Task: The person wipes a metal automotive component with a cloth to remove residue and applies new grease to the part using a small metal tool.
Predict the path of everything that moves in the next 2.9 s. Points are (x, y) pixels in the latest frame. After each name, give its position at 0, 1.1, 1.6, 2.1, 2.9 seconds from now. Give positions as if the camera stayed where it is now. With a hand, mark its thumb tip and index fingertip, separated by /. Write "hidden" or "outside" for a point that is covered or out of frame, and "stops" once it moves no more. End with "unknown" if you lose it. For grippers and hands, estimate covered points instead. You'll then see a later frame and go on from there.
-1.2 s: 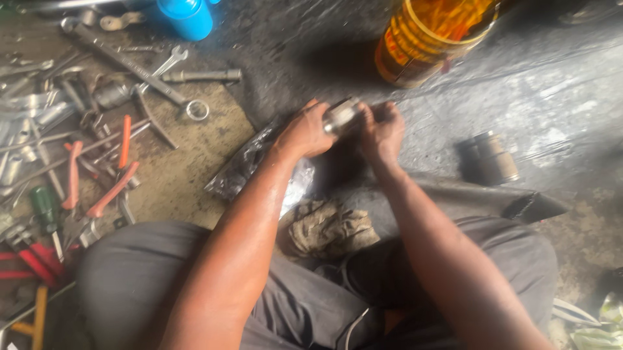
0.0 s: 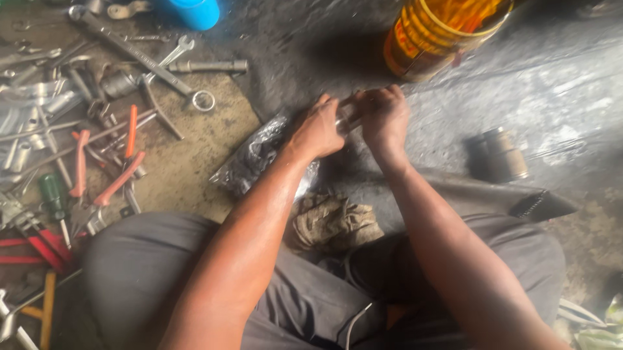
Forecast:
right hand: (359, 99)/(361, 99) (363, 97)/(362, 101) (361, 111)/(359, 105) (358, 109)/(364, 109) (357, 120)/(359, 119)

